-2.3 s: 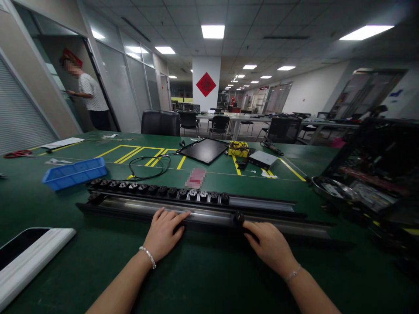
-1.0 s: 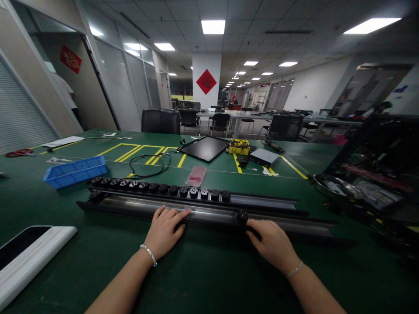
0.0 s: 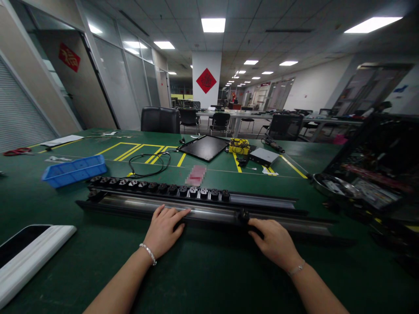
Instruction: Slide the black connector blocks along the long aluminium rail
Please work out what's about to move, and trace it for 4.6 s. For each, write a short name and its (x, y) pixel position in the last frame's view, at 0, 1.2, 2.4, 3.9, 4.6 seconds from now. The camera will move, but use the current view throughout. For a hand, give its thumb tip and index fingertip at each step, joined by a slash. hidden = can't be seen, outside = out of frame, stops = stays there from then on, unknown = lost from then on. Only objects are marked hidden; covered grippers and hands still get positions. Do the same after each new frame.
black connector block: (244, 216) (247, 217) (250, 217) (254, 217) (254, 217)
right hand: (253, 231)/(247, 226) (254, 232)/(250, 227) (258, 232)/(255, 230) (263, 231)/(259, 229) (268, 233)/(257, 225)

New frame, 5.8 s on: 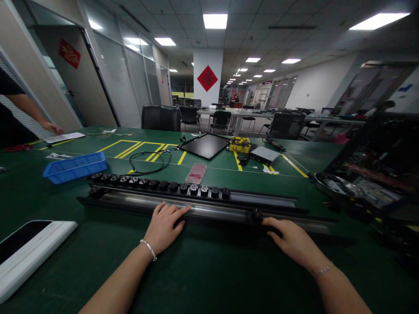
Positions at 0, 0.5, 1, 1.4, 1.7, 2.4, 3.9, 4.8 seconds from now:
right hand: (271, 232)/(261, 225) (271, 231)/(261, 225) (270, 232)/(262, 226) (271, 231)/(266, 229) (269, 231)/(266, 228) (266, 219)/(267, 213) (259, 217)/(259, 208) (261, 216)/(261, 208)

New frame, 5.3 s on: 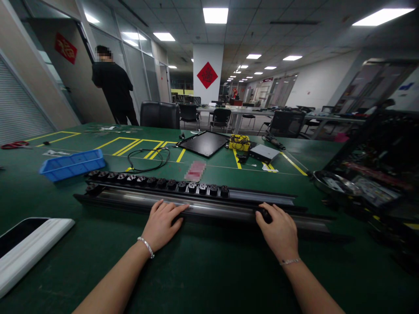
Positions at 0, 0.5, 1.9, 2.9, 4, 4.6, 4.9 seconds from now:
right hand: (259, 214)/(260, 207) (261, 213)/(261, 206) (263, 213)/(267, 207) (265, 214)/(268, 207) stops

